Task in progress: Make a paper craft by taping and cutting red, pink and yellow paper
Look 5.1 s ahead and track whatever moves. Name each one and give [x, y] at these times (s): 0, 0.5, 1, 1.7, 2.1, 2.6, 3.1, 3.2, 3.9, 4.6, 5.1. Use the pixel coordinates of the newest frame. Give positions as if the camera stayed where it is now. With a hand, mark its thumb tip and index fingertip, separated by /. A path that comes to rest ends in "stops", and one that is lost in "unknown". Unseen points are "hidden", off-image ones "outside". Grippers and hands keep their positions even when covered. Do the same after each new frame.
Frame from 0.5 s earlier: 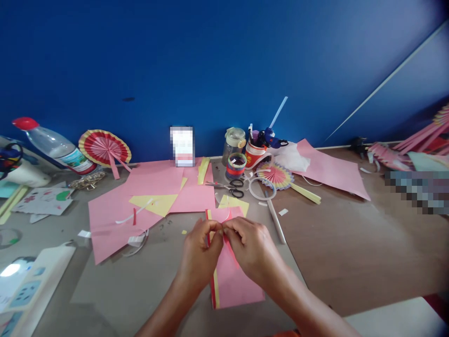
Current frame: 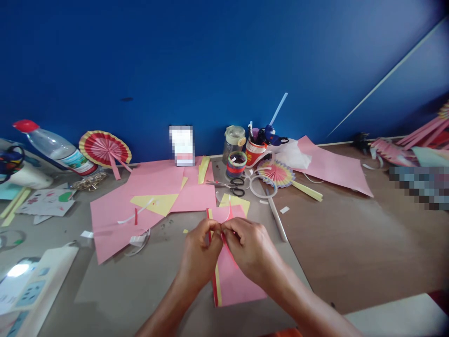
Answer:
left hand: [217, 233]/[222, 238] [216, 232]/[221, 237] [217, 231]/[220, 238] [214, 235]/[217, 240] [215, 233]/[216, 240] [218, 232]/[220, 235] [216, 230]/[218, 238] [217, 229]/[221, 235] [220, 231]/[219, 239] [227, 229]/[224, 237] [225, 227]/[223, 237]
right hand: [230, 230]/[225, 242] [227, 231]/[223, 241] [227, 231]/[223, 241] [229, 232]/[224, 244] [227, 229]/[222, 243] [228, 228]/[222, 239] [228, 230]/[222, 242] [229, 229]/[221, 240] [233, 231]/[227, 236] [236, 232]/[232, 236] [236, 229]/[233, 234]

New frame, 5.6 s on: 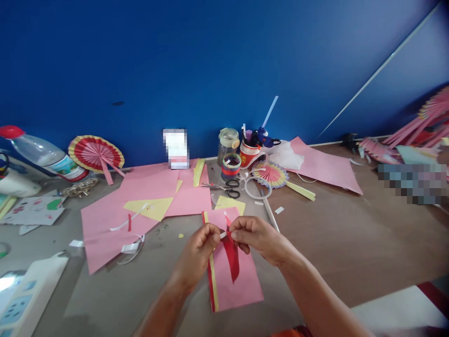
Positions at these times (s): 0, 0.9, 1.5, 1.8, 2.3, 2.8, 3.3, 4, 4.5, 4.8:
red paper square: [232, 253] [247, 257] [300, 264] [302, 262] [275, 264] [264, 266] [245, 221] [229, 220] [238, 217] [235, 227]
pink paper with yellow and red border: [243, 264] [243, 264] [238, 254] [234, 258] [239, 260] [256, 261] stops
white tape backing strip: [224, 233] [247, 229] [294, 236] [295, 236] [264, 231] [253, 237] [251, 217] [241, 227] [241, 221] [239, 230]
left hand: [222, 231]/[218, 242] [218, 238]/[222, 240] [231, 273]/[240, 251] [234, 276]/[233, 249] [229, 270]/[232, 249] [203, 253]/[202, 241] [245, 289]/[243, 266] [247, 260]/[254, 241] [237, 249]/[236, 233] [233, 243]/[237, 246]
right hand: [229, 236]/[232, 238] [273, 241]/[271, 242] [324, 239]/[320, 244] [328, 237]/[322, 242] [292, 233]/[289, 234] [279, 234]/[278, 238] [276, 235]/[276, 235] [258, 241]/[254, 242] [250, 240]/[247, 245] [254, 242]/[253, 247]

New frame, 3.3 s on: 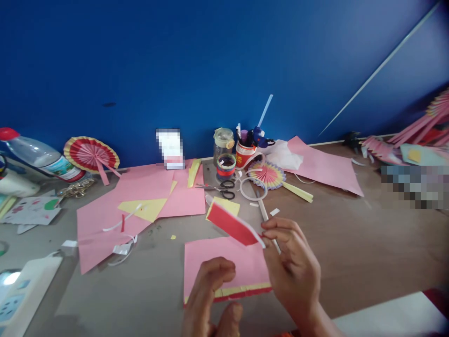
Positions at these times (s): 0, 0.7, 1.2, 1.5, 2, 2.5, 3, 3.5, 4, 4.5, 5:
red paper square: [232, 225] [216, 224] [227, 220] [223, 231] [263, 287] [271, 276] [268, 263] [221, 239] [220, 233] [220, 258] [220, 264]
white tape backing strip: [240, 221] [227, 231] [229, 224] [226, 234] [197, 250] [159, 248] [149, 229] stops
left hand: [227, 296]/[228, 272] [233, 265]/[240, 246] [225, 253]/[224, 237] [220, 247]/[224, 250] [174, 250]/[174, 256] [148, 252]/[150, 254] [175, 281]/[172, 264] [231, 273]/[225, 252] [220, 258]/[212, 245] [204, 248]/[198, 245] [202, 247]/[198, 247]
right hand: [263, 241]/[262, 240] [244, 246]/[240, 247] [237, 245]/[233, 250] [241, 247]/[239, 252] [274, 241]/[275, 244] [280, 239]/[281, 241] [285, 234]/[289, 240] [236, 262]/[232, 260] [227, 273]/[219, 253] [234, 237]/[239, 232] [242, 242]/[241, 244]

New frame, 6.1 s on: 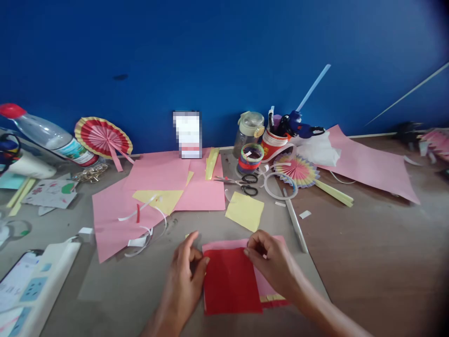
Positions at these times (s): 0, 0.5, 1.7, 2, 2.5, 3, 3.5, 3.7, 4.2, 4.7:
red paper square: [231, 280] [226, 275] [226, 273] [226, 272] [226, 272] [224, 271] [227, 272] [225, 268] [232, 268] [225, 270]
left hand: [203, 254]/[199, 235] [200, 256]/[200, 242] [200, 261]/[206, 254] [200, 261]/[207, 252] [201, 262]/[207, 251] [199, 256]/[200, 252] [202, 251]/[202, 248] [198, 250]/[203, 255] [195, 249]/[201, 258] [196, 248]/[205, 256]
right hand: [248, 249]/[254, 255] [245, 246]/[247, 252] [243, 245]/[246, 252] [243, 246]/[247, 252] [242, 242]/[246, 251] [243, 244]/[247, 252] [244, 246]/[250, 253] [245, 245]/[250, 252] [250, 244]/[253, 248] [243, 241]/[248, 248]

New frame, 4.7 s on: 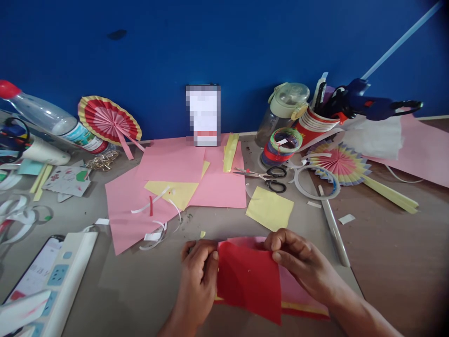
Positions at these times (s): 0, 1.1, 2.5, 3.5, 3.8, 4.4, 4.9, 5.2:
left hand: [214, 250]/[223, 259] [214, 241]/[221, 236] [219, 248]/[219, 234] [219, 246]/[221, 239] [219, 247]/[223, 241] [222, 251]/[228, 244] stops
right hand: [271, 249]/[275, 256] [269, 249]/[275, 256] [264, 248]/[270, 257] [269, 247]/[270, 256] [267, 243]/[268, 252] [266, 243]/[265, 251] [269, 245]/[260, 240] [270, 244]/[261, 242]

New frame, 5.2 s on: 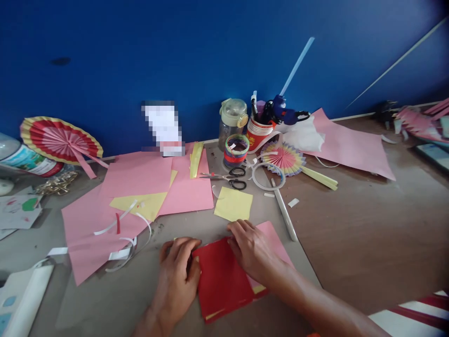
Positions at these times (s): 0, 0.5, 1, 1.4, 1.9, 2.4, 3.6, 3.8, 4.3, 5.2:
red paper square: [222, 278] [230, 283] [236, 282] [236, 282] [236, 282] [236, 282] [236, 283] [234, 291] [234, 290] [227, 287]
pink paper with yellow and red border: [265, 249] [265, 249] [265, 249] [265, 249] [265, 249] [265, 249] [256, 265] [256, 263] [256, 257] [252, 253]
left hand: [193, 254]/[200, 244] [219, 242]/[225, 238] [222, 260]/[235, 248] [224, 261]/[235, 249] [225, 261]/[235, 249] [227, 264]/[239, 252] [229, 260]/[238, 249] [226, 253]/[236, 253] [219, 246]/[226, 239] [220, 237]/[229, 231]
right hand: [236, 238]/[229, 237] [234, 236]/[231, 240] [237, 236]/[237, 243] [240, 234]/[240, 243] [243, 234]/[243, 243] [242, 234]/[243, 242] [296, 222]/[294, 230] [304, 237]/[300, 245] [365, 257]/[341, 259] [250, 211]/[261, 224]

